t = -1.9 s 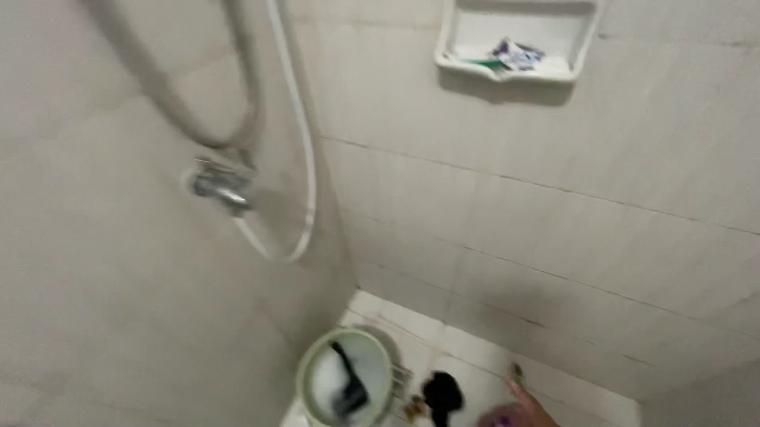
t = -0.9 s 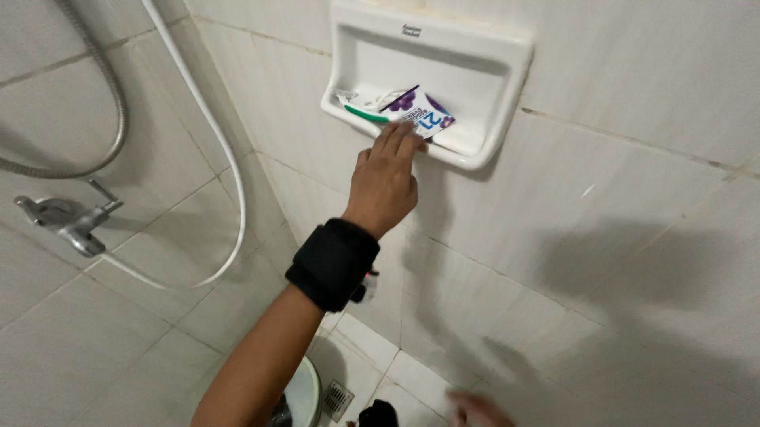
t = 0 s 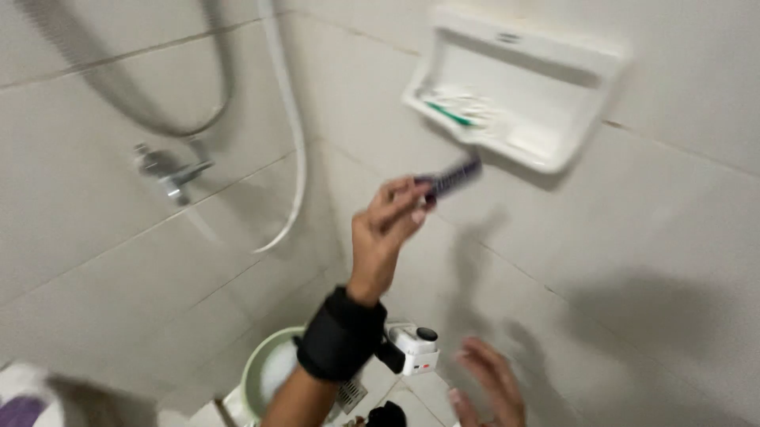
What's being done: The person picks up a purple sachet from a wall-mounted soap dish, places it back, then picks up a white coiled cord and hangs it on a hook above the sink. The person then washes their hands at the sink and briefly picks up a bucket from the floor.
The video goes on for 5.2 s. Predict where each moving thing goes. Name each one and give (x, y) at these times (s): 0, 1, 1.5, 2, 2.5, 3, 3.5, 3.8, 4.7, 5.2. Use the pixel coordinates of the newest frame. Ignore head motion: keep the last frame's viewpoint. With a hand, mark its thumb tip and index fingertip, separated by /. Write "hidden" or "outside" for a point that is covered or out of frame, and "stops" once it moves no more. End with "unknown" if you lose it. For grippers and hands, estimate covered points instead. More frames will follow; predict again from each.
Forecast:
purple and white shampoo sachet: (449, 179) outside outside outside outside outside outside outside outside outside
left hand: (418, 214)/(422, 190) outside outside outside outside outside outside outside outside unknown
right hand: (456, 385)/(458, 355) outside outside outside outside outside outside outside unknown

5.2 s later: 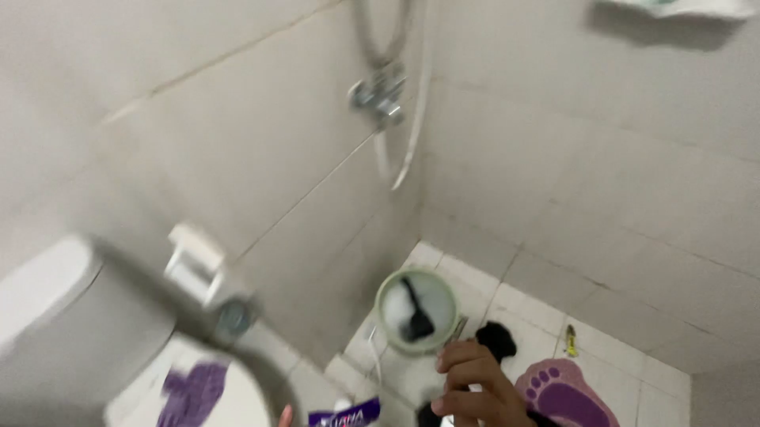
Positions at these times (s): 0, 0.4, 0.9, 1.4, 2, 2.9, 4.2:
purple and white shampoo sachet: (422, 391) (522, 304) (626, 214) (647, 160) (669, 120) outside outside
right hand: (445, 403)/(450, 401) (551, 301)/(549, 279) (658, 221)/(659, 210) (665, 172)/(675, 163) (652, 141)/(666, 127) (695, 160)/(696, 156) (692, 164)/(693, 158)

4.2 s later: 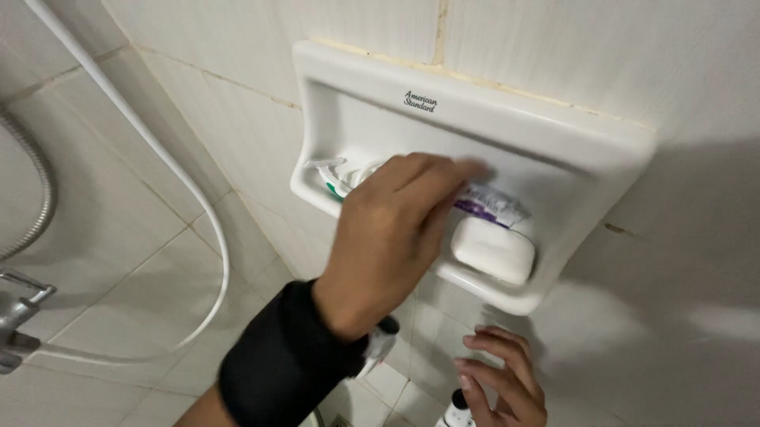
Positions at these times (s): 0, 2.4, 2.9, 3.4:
left hand: (460, 195)/(475, 171) outside outside outside

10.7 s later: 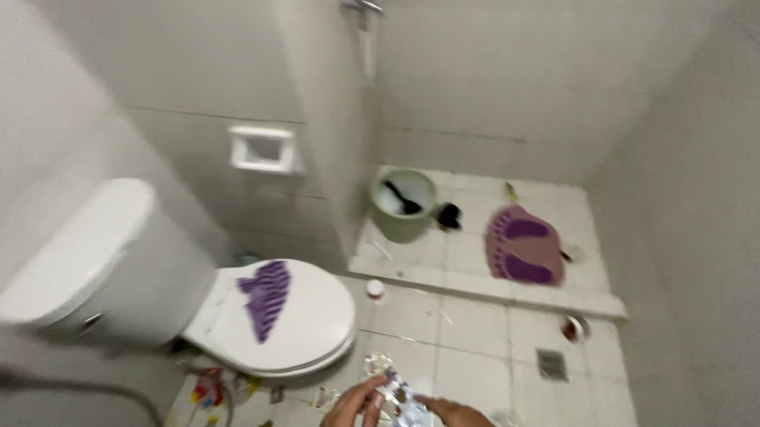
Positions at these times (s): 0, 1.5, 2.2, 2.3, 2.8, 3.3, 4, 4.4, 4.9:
left hand: (378, 401)/(381, 383) (516, 34)/(519, 34) outside outside outside outside outside outside outside
right hand: outside/(419, 408) (536, 6)/(532, 7) outside outside outside outside outside outside outside

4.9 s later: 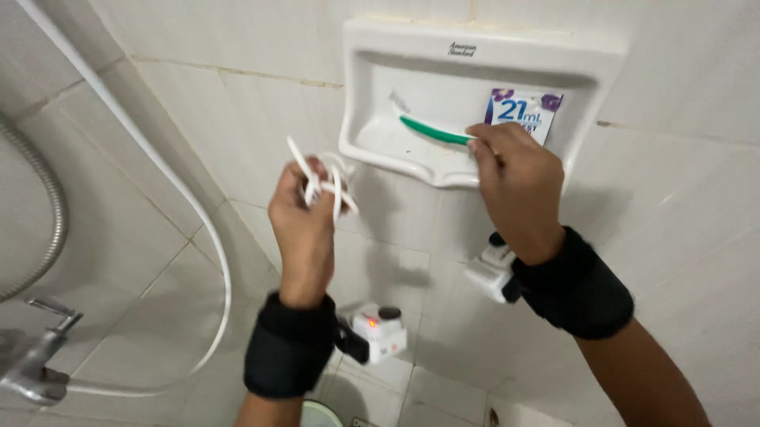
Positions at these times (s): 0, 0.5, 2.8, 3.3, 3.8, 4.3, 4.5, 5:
green and white disposable razor: (433, 133) (424, 158) hidden hidden hidden hidden hidden hidden
white coiled cord: (327, 185) (332, 276) hidden hidden hidden hidden hidden hidden
left hand: (333, 182)/(326, 171) (343, 281)/(336, 268) unknown
right hand: (478, 139)/(475, 131) (479, 175)/(472, 161) outside unknown

